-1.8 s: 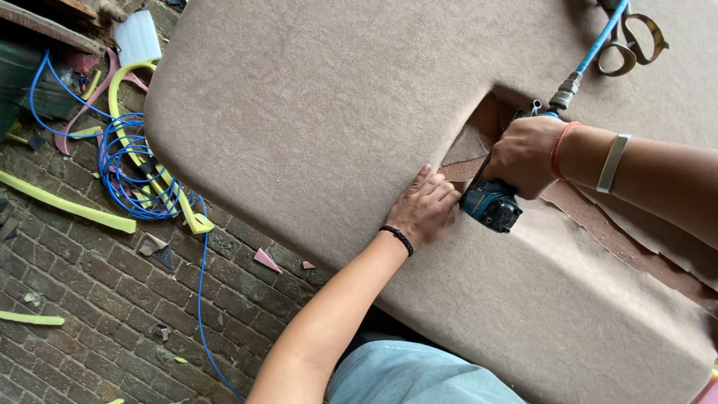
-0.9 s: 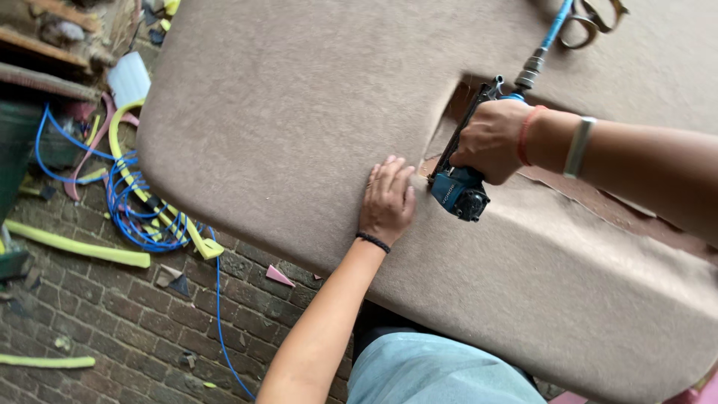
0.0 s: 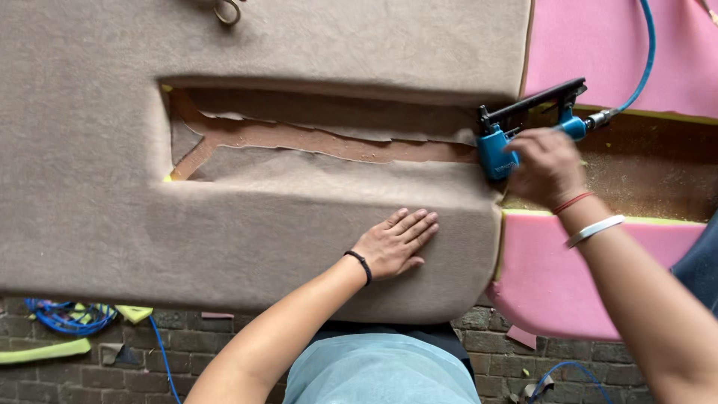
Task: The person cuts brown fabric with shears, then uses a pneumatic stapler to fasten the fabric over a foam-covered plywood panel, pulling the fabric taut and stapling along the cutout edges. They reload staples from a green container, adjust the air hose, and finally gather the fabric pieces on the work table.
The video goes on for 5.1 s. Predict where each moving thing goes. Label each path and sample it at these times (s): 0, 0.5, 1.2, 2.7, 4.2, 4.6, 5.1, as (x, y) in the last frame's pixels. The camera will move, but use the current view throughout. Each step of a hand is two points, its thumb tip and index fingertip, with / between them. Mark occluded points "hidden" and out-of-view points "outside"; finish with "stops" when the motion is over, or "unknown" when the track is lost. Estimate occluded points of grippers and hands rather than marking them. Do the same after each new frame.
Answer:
blue pneumatic stapler: (527, 132) (523, 134) (515, 140) (518, 180) (469, 172) (452, 174) (439, 171)
left hand: (420, 264)/(433, 227) (469, 266)/(481, 230) (479, 245)/(479, 210) (446, 270)/(453, 232) (421, 228)/(422, 204) (414, 221)/(408, 201) (379, 242)/(381, 211)
right hand: (517, 163)/(503, 150) (468, 198)/(468, 183) (521, 153)/(502, 131) (534, 191)/(519, 190) (490, 182)/(477, 178) (477, 187)/(461, 180) (455, 178)/(444, 175)

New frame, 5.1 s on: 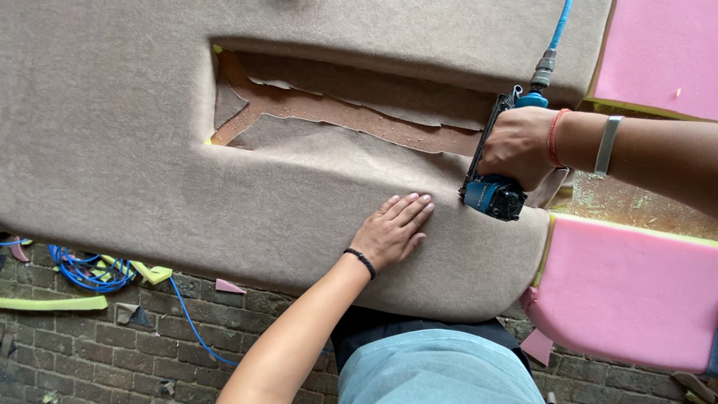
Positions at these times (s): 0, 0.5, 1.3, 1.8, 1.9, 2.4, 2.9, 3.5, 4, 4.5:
blue pneumatic stapler: (501, 166) (474, 163) (442, 158) (425, 152) (418, 150) (404, 148) (381, 139) (369, 133) (343, 130) (328, 123)
left hand: (425, 235)/(431, 203) (437, 209)/(433, 191) (401, 198)/(402, 181) (371, 201)/(376, 181) (371, 199)/(375, 180) (358, 202)/(364, 181) (348, 180)/(350, 171) (314, 203)/(321, 175) (318, 176)/(323, 165) (285, 169)/(293, 159)
right hand: (522, 176)/(509, 171) (493, 173)/(483, 169) (461, 167)/(448, 162) (445, 161)/(430, 157) (439, 161)/(423, 156) (428, 158)/(413, 154) (403, 152)/(387, 149) (390, 146)/(377, 143) (368, 140)/(354, 137) (353, 129)/(342, 126)

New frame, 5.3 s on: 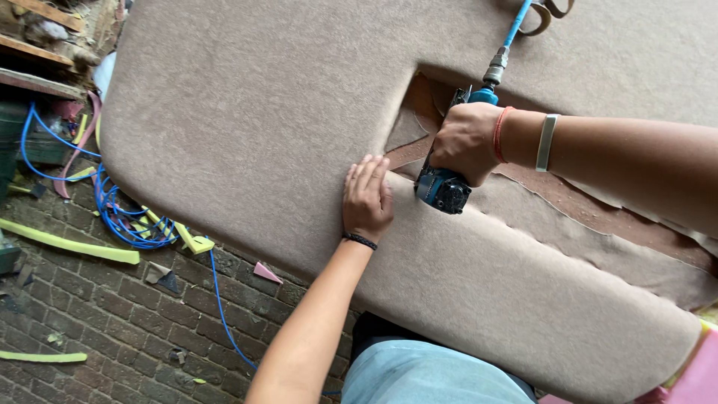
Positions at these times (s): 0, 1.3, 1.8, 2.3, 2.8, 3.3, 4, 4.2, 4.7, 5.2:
blue pneumatic stapler: (452, 160) outside outside outside outside outside outside outside outside outside
left hand: (387, 178)/(389, 160) (500, 261)/(499, 233) (585, 313)/(576, 275) (605, 336)/(620, 297) (601, 332)/(618, 295) (595, 337)/(613, 299) (534, 331)/(549, 295) (551, 309)/(556, 276) (708, 236)/(702, 211) (682, 255)/(680, 247)
right hand: (474, 168)/(469, 162) outside outside (661, 361)/(691, 345) (649, 312)/(663, 295) (626, 356)/(657, 336) (609, 353)/(658, 328) (702, 352)/(706, 330) outside outside

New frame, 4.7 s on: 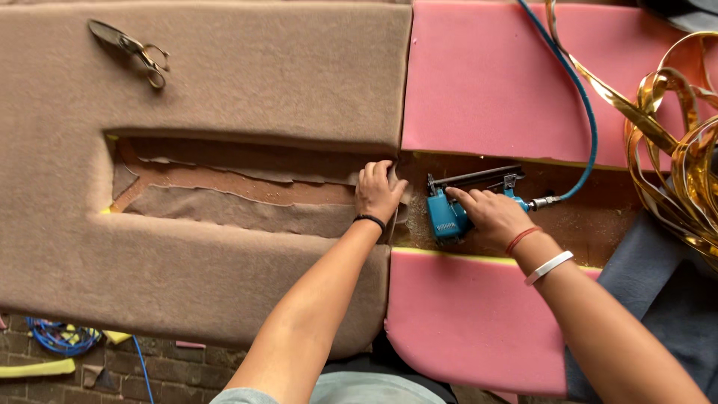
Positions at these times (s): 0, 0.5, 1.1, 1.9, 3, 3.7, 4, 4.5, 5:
blue pneumatic stapler: (471, 204) (435, 174) (446, 181) (439, 186) (455, 208) (338, 184) (275, 211) (241, 231) (244, 233)
left hand: (407, 176)/(392, 159) (411, 198)/(408, 193) (416, 199)/(420, 189) (416, 204)/(417, 200) (388, 223)/(391, 215) (280, 243)/(261, 215) (211, 224)/(184, 200) (148, 205)/(106, 181) (142, 161)/(105, 125)
right hand: (467, 238)/(451, 190) (424, 183)/(439, 188) (437, 185)/(449, 196) (427, 188)/(440, 199) (439, 215)/(459, 220) (323, 209)/(332, 194) (272, 239)/(255, 199) (229, 260)/(207, 230) (225, 260)/(204, 229)

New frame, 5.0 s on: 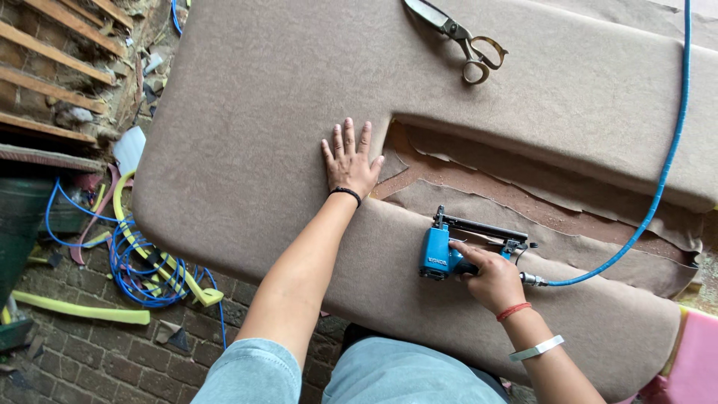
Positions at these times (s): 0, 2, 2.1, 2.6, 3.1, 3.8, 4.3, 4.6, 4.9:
blue pneumatic stapler: (467, 249) (451, 233) (452, 239) (475, 287) (478, 279) stops
left hand: (384, 155)/(368, 113) outside outside (458, 310)/(474, 286) (551, 370)/(569, 354) (640, 334)/(638, 323) (675, 353)/(671, 344) (713, 337)/(703, 326) outside
right hand: (463, 276)/(450, 240) (441, 255)/(437, 222) (445, 258)/(439, 229) (465, 306)/(462, 283) (588, 401)/(595, 391) (637, 391)/(633, 379) (706, 387)/(699, 375) outside outside

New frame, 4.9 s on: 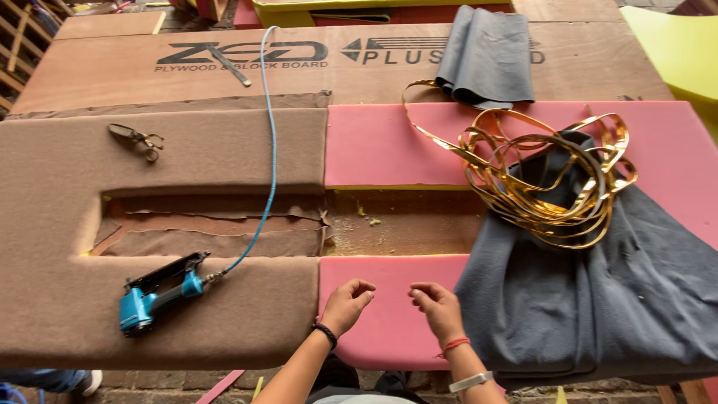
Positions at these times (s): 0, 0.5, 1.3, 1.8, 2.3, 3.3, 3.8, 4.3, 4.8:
small folded grey fabric piece: (486, 56) (486, 56) (486, 56) (444, 39) (340, 132) (284, 184) (290, 181) (360, 21) (375, 25)
left hand: (372, 293)/(373, 288) (365, 265)/(365, 260) (387, 177)/(372, 154) (382, 185)/(369, 160) (305, 185)/(313, 185) (300, 227)/(255, 204) (313, 206)/(300, 179) (322, 171)/(309, 154) (352, 190)/(322, 161)
right hand: (416, 292)/(410, 287) (403, 285)/(399, 282) (439, 123)/(445, 117) (437, 89)/(440, 85) (348, 224)/(347, 220) (294, 282)/(292, 270) (323, 184)/(330, 171) (375, 40)/(374, 17) (370, 74)/(368, 49)

